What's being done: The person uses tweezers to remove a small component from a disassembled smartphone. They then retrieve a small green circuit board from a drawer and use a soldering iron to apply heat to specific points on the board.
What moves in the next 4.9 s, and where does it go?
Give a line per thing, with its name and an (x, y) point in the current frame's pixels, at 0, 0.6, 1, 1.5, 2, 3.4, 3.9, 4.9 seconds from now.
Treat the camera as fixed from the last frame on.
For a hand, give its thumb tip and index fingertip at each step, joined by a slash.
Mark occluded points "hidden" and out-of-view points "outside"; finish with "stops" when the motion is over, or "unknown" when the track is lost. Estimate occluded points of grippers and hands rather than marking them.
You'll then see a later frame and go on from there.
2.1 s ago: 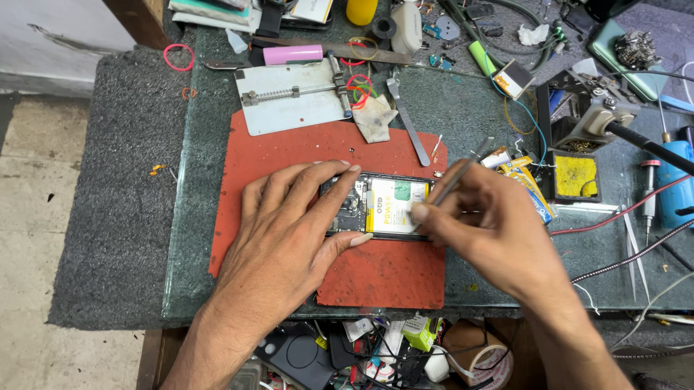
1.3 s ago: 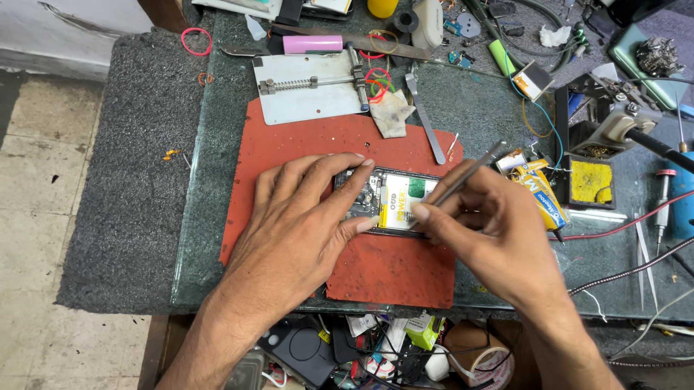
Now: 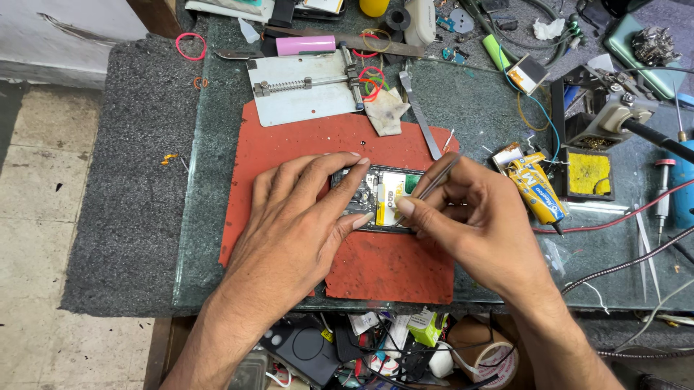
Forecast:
metal tweezers: (436, 182) (447, 177) (446, 176) (451, 176) (448, 175) (445, 175) (450, 175) (417, 176)
smartphone with exposed battery: (393, 199) (395, 201) (393, 200) (393, 200) (392, 199) (393, 202) (389, 202) (378, 200)
left hand: (363, 224)/(363, 167) (363, 225)/(363, 168) (365, 225)/(363, 169) (363, 226)/(362, 169) (363, 226)/(361, 170) (363, 227)/(361, 171) (363, 228)/(357, 171) (340, 218)/(353, 173)
right hand: (408, 209)/(420, 202) (413, 208)/(428, 207) (411, 208)/(423, 201) (417, 201)/(431, 199) (411, 207)/(424, 202) (406, 208)/(420, 201) (410, 207)/(420, 197) (378, 211)/(390, 202)

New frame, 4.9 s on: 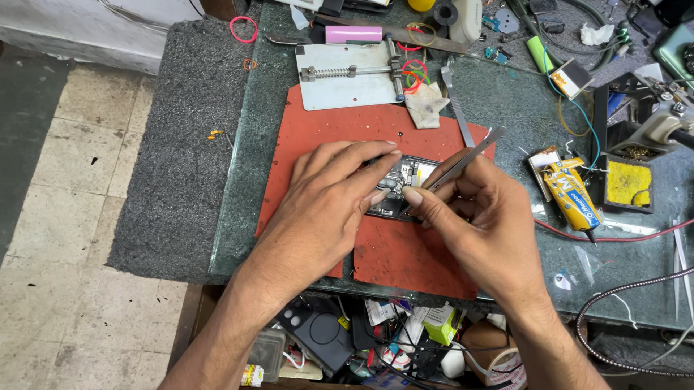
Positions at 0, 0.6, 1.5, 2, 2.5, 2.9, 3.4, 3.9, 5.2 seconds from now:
metal tweezers: (455, 166) (461, 168) (423, 152) (425, 161) (434, 187) (435, 196) (435, 192) (457, 188) outside
smartphone with exposed battery: (415, 186) (416, 187) (389, 181) (392, 179) (406, 180) (410, 180) (407, 180) (419, 195) (437, 194)
brown tape roll: (493, 353) (493, 353) (493, 353) (493, 353) (493, 353) (493, 353) (493, 353) (493, 353) (529, 376)
left hand: (377, 201)/(393, 159) (375, 200)/(392, 157) (356, 193)/(385, 154) (357, 193)/(387, 154) (357, 190)/(388, 152) (353, 193)/(388, 153) (354, 193)/(387, 153) (350, 189)/(391, 152) (487, 364)/(503, 360)
right hand: (413, 198)/(426, 190) (421, 197)/(436, 191) (379, 188)/(392, 181) (382, 193)/(392, 181) (391, 209)/(389, 196) (394, 208)/(393, 198) (392, 209)/(391, 205) (413, 193)/(419, 185) outside

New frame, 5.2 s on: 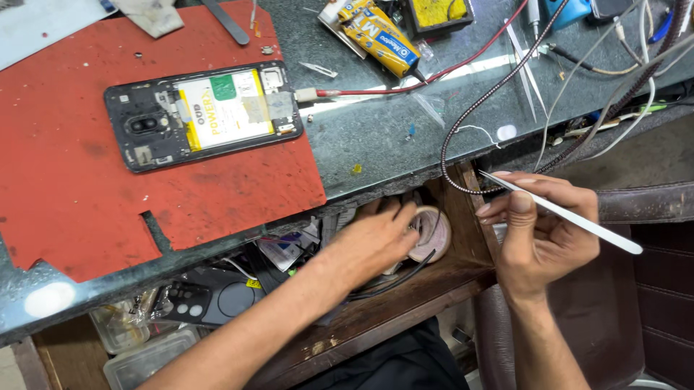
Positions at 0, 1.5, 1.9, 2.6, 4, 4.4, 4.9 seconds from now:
metal tweezers: (558, 210) (489, 271) hidden hidden (327, 261) (297, 271) (310, 240)
brown tape roll: (427, 234) (292, 250) (287, 263) (256, 279) (217, 279) (205, 272) (202, 267)
left hand: (391, 243)/(404, 231) (282, 294)/(269, 234) (298, 307)/(266, 256) (255, 327)/(232, 271) (207, 327)/(185, 274) (201, 314)/(176, 283) (195, 309)/(172, 283)
right hand: (520, 185)/(530, 187) (461, 244)/(460, 229) (384, 239)/(371, 226) (392, 205)/(409, 206) (378, 224)/(374, 223) (330, 262)/(297, 234) (350, 223)/(335, 220)

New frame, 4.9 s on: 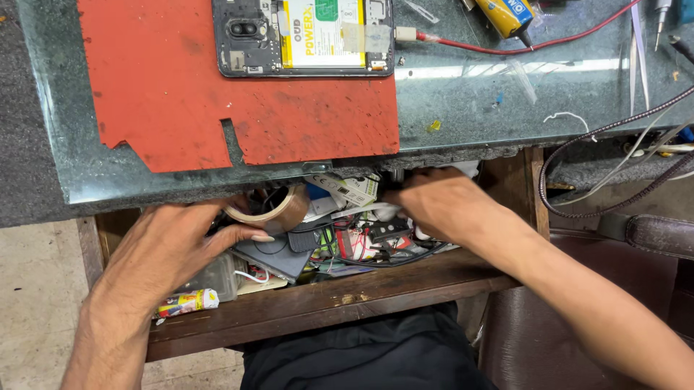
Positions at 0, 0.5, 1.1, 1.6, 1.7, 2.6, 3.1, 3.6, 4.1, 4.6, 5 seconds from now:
metal tweezers: (367, 209) (357, 208) (346, 207) (439, 183) (448, 184) (424, 213) (430, 201) (439, 247) (406, 146) (365, 23) (368, 30)
smartphone with exposed battery: (304, 34) (304, 34) (304, 34) (304, 34) (304, 34) (304, 34) (304, 34) (304, 34) (304, 34) (293, 15) (302, 16)
small green circuit board: hidden hidden hidden hidden hidden (354, 208) (363, 242) (320, 179) (263, 109) (173, 23) (185, 24)
brown tape roll: (267, 206) (264, 208) (265, 212) (327, 235) (357, 244) (363, 200) stops
red rubber band: hidden hidden hidden hidden hidden (364, 208) (368, 240) (371, 230) hidden hidden hidden
left hand: (258, 241)/(240, 213) (258, 239)/(238, 202) (261, 245)/(239, 215) (298, 282)/(300, 243) (327, 284)/(332, 247) (334, 238)/(334, 224) (314, 243)/(314, 228) (290, 205)/(277, 200) (233, 148)/(225, 131) (183, 74)/(134, 23) (187, 76)/(145, 12)
right hand: (412, 203)/(395, 197) (385, 189)/(368, 182) (367, 214)/(368, 195) (409, 203)/(408, 206) (419, 200)/(417, 210) (446, 246)/(440, 200) (388, 226)/(381, 228) (409, 256)/(426, 250) (447, 238)/(432, 211) (328, 61)/outside (339, 62)/outside

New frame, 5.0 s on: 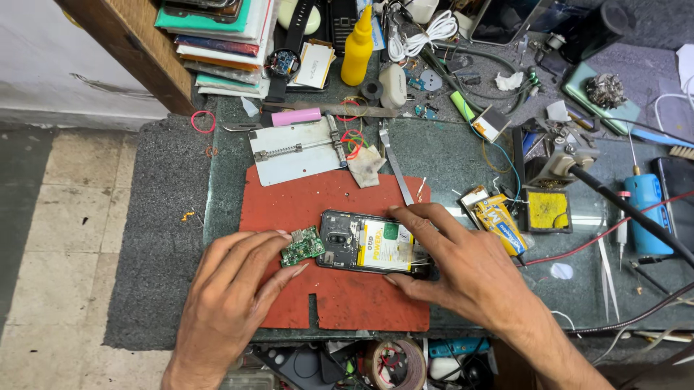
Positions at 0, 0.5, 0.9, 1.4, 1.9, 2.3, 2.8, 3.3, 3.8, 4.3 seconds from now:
metal tweezers: (418, 263) (402, 266) (419, 204) (431, 153) (433, 224) (441, 209) stops
smartphone with exposed battery: (374, 244) (380, 241) (406, 176) (406, 142) (412, 155) stops
small green circuit board: (303, 246) (298, 247) (301, 248) (356, 247) (359, 251) (356, 250) (358, 253) (354, 246) stops
black soldering iron: (611, 196) (611, 196) (611, 196) (611, 196) (611, 196) (611, 196) (613, 213) (614, 248) (455, 304) (449, 318)
left hand: (294, 276)/(282, 240) (291, 275)/(281, 236) (298, 276)/(287, 240) (349, 271)/(347, 230) (350, 275)/(354, 228) (348, 275)/(353, 232) (351, 275)/(355, 234) (370, 284)/(350, 220) (359, 277)/(349, 222) (357, 270)/(346, 222)
right hand: (396, 282)/(391, 204) (398, 279)/(410, 214) (410, 218)/(444, 161) (411, 179)/(434, 125) (433, 231)/(431, 212) (555, 239)/(576, 239) (576, 180)/(572, 170) (646, 270)/(613, 243) (409, 264)/(413, 240) (410, 279)/(413, 267)

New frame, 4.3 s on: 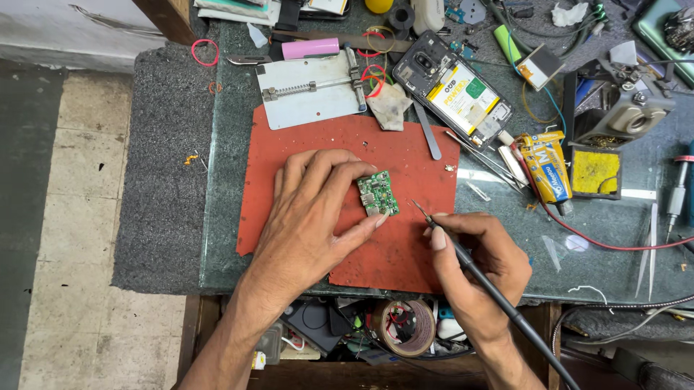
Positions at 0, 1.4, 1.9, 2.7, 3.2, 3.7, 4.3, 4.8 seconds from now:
black soldering iron: (480, 278) (466, 289) (464, 285) stops
left hand: (380, 223)/(369, 169) (389, 209)/(402, 177) (386, 206)/(397, 189) stops
right hand: (438, 234)/(443, 221) (420, 248)/(431, 239) (419, 247)/(428, 238) stops

